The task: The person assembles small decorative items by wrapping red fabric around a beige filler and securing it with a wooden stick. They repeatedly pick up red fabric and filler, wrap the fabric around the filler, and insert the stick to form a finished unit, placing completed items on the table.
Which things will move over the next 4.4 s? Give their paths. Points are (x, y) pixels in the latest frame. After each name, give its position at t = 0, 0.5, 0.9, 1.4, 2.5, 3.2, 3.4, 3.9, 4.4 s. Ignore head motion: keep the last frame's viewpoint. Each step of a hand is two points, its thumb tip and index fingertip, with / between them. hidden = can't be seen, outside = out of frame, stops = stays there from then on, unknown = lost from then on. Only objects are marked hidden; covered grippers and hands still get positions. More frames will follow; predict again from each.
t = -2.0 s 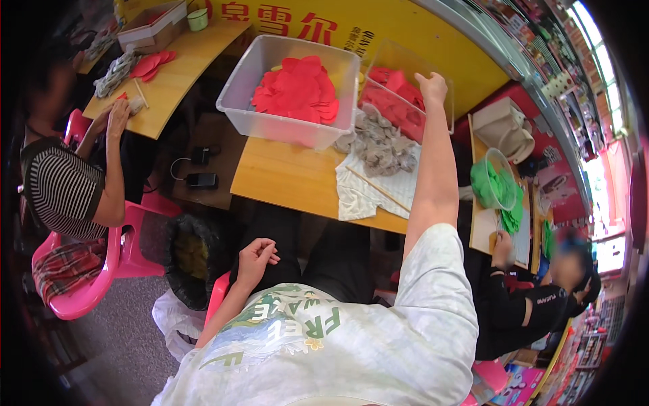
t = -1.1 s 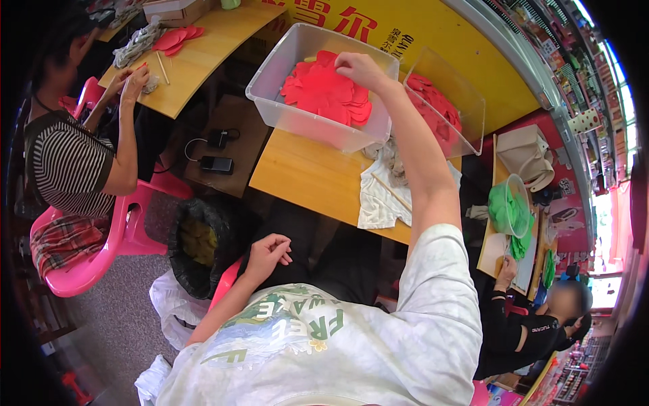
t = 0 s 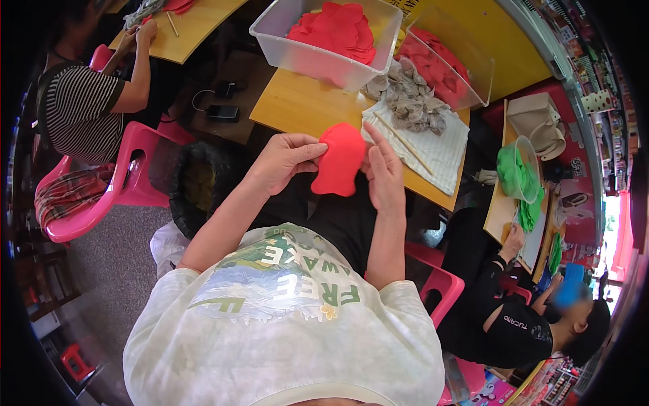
red fabric piece: (340, 159) (317, 155) (323, 152) (320, 151) (301, 140) (303, 164) (306, 163) (311, 169) (312, 167)
left hand: (322, 143)/(324, 148) (321, 140)/(316, 148) (320, 148)/(315, 150) (318, 155)/(324, 146) (301, 144)/(307, 129) (303, 158)/(304, 153) (305, 160)/(306, 158) (303, 153)/(311, 152) (306, 153)/(311, 151)
right hand: (358, 153)/(365, 126) (320, 156)/(327, 148) (333, 148)/(334, 144) (312, 161)/(316, 157) (306, 149)/(301, 147) (314, 149)/(314, 153) (315, 150)/(314, 155) (321, 152)/(318, 153) (319, 159)/(323, 154)

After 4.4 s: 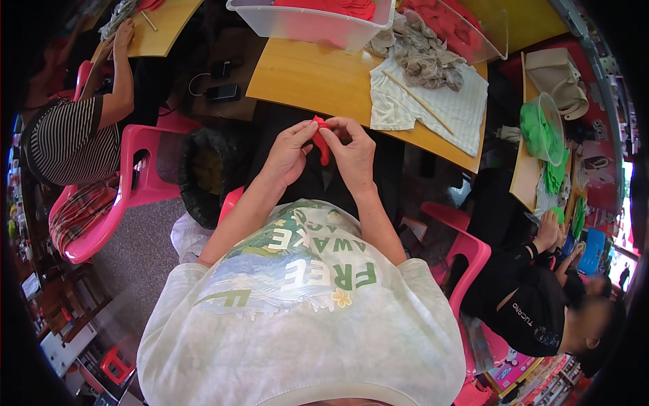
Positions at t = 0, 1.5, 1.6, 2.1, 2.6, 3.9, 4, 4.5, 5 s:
red fabric piece: (320, 139) (318, 122) (310, 121) (317, 125) (311, 125) (305, 127) (309, 128) (304, 137) (311, 137)
left hand: (312, 125)/(318, 122) (314, 127)/(308, 128) (305, 124)/(305, 122) (313, 130)/(308, 124) (310, 128)/(314, 118) (311, 122)/(311, 115) (311, 125)/(312, 119) (309, 139)/(306, 130) (312, 143)/(315, 136)
right hand: (328, 130)/(331, 123) (311, 135)/(310, 133) (312, 135)/(310, 132) (312, 137)/(312, 134) (300, 141)/(300, 142) (318, 129)/(319, 124) (321, 128)/(321, 125) (315, 132)/(314, 130) (321, 131)/(318, 129)

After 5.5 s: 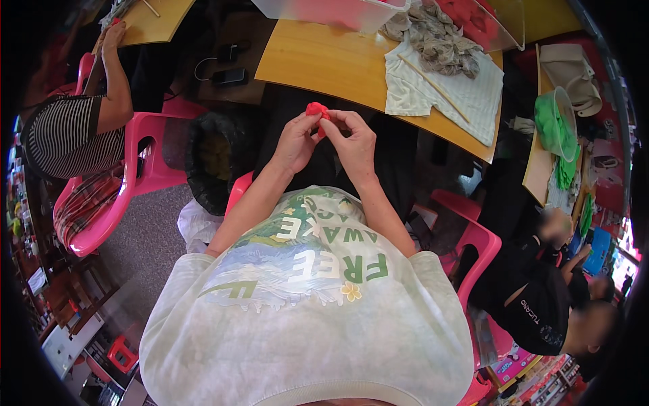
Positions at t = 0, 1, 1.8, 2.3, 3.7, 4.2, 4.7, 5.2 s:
red fabric piece: (317, 114) (342, 117) (342, 114) (335, 121) (326, 101) (338, 95) (337, 101) (326, 101)
left hand: (315, 114)/(322, 111) (335, 128)/(335, 121) (314, 104)/(319, 106) (332, 110)/(336, 107) (318, 96)/(313, 101) (343, 105)/(340, 108) (329, 105)/(329, 101) (302, 90)/(308, 85)
right hand: (328, 122)/(330, 113) (346, 116)/(340, 117) (351, 119)/(352, 115) (344, 126)/(344, 118) (341, 122)/(344, 118) (352, 118)/(354, 116) (355, 117)/(354, 115) (341, 122)/(340, 120)

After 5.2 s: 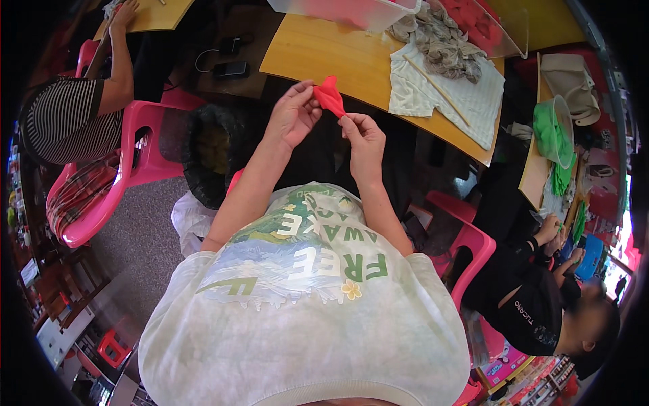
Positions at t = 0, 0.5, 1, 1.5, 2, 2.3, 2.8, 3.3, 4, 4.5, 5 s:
red fabric piece: (330, 97) (321, 107) (342, 101) (333, 89) (328, 75) (325, 73) (342, 89) (346, 89) (342, 99) (346, 90) (339, 88)
wooden stick: (436, 90) (436, 90) (436, 90) (436, 84) (376, 95) (376, 97) (368, 113) (365, 110) (353, 124) (360, 114) (351, 113)
left hand: (307, 85)/(312, 80) (311, 83)/(305, 81) (323, 88)/(334, 88) (316, 74)/(324, 73) (309, 61)/(315, 61) (307, 59)/(313, 59) (344, 85)/(339, 71) (343, 79)/(344, 75) (342, 92)/(338, 85) (340, 79)/(345, 81) (328, 71)/(337, 71)
right hand: (345, 119)/(343, 117) (345, 126)/(346, 122) (353, 125)/(352, 121) (452, 102)/(455, 100) (407, 131)/(409, 127) (408, 132)/(412, 127) (388, 135)/(389, 129) (376, 129)/(370, 129) (363, 138)/(357, 137) (365, 129)/(356, 129) (357, 130)/(348, 131)

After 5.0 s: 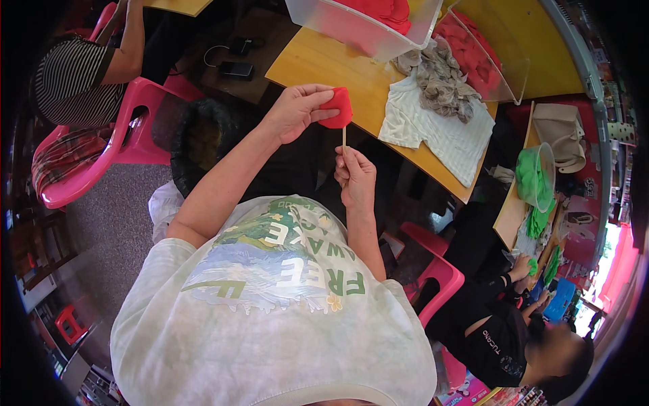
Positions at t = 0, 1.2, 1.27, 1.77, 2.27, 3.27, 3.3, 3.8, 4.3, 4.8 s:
red fabric piece: (338, 108) (338, 116) (339, 117) (342, 110) (352, 109) (342, 113) (341, 114) (332, 109) (326, 114) (325, 105)
wooden stick: (344, 133) (342, 143) (342, 143) (348, 137) (360, 137) (351, 135) (350, 135) (339, 135) (334, 137) (335, 130)
left hand: (331, 89)/(339, 91) (341, 104)/(343, 104) (343, 108)/(344, 107) (334, 87)/(345, 94) (337, 102)/(337, 103) (328, 137)/(331, 130) (327, 140)/(331, 132) (328, 93)/(328, 94) (330, 98)/(331, 99) (314, 82)/(322, 85)
right hand: (347, 150)/(338, 150) (348, 160)/(339, 160) (348, 159)/(339, 160) (351, 155)/(343, 154) (362, 157)/(357, 155) (354, 150)/(345, 149) (353, 150)/(344, 149) (347, 154)/(339, 152) (341, 150)/(332, 150) (340, 151)/(331, 151)

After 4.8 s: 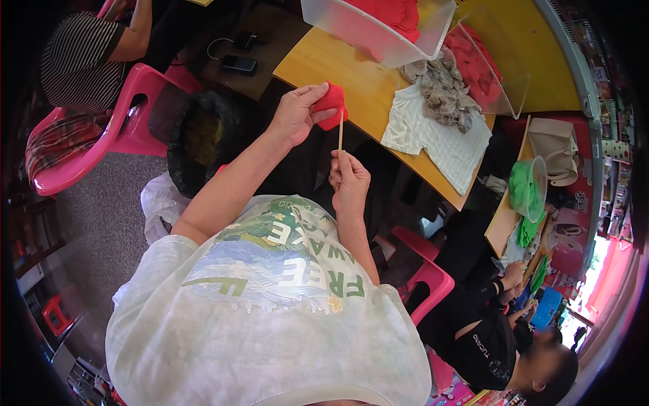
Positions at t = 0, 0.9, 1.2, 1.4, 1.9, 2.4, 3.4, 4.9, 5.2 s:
red fabric piece: (331, 107) (331, 117) (338, 117) (339, 116) (335, 120) (337, 127) (319, 118) (323, 125) (323, 119)
wooden stick: (341, 133) (340, 136) (343, 138) (344, 137) (345, 141) (345, 148) (334, 139) (331, 149) (334, 143)
left hand: (322, 83)/(329, 87) (329, 90)/(338, 99) (328, 93)/(340, 99) (331, 94)/(341, 99) (336, 98)/(342, 103) (340, 109)/(347, 114) (319, 100)/(327, 103) (323, 110)/(330, 114) (309, 96)/(321, 100)
right hand: (343, 154)/(333, 153) (345, 155)/(338, 154) (344, 156)/(336, 154) (344, 156)/(336, 156) (348, 161)/(340, 160) (346, 167)/(337, 165) (337, 159)/(332, 156) stops

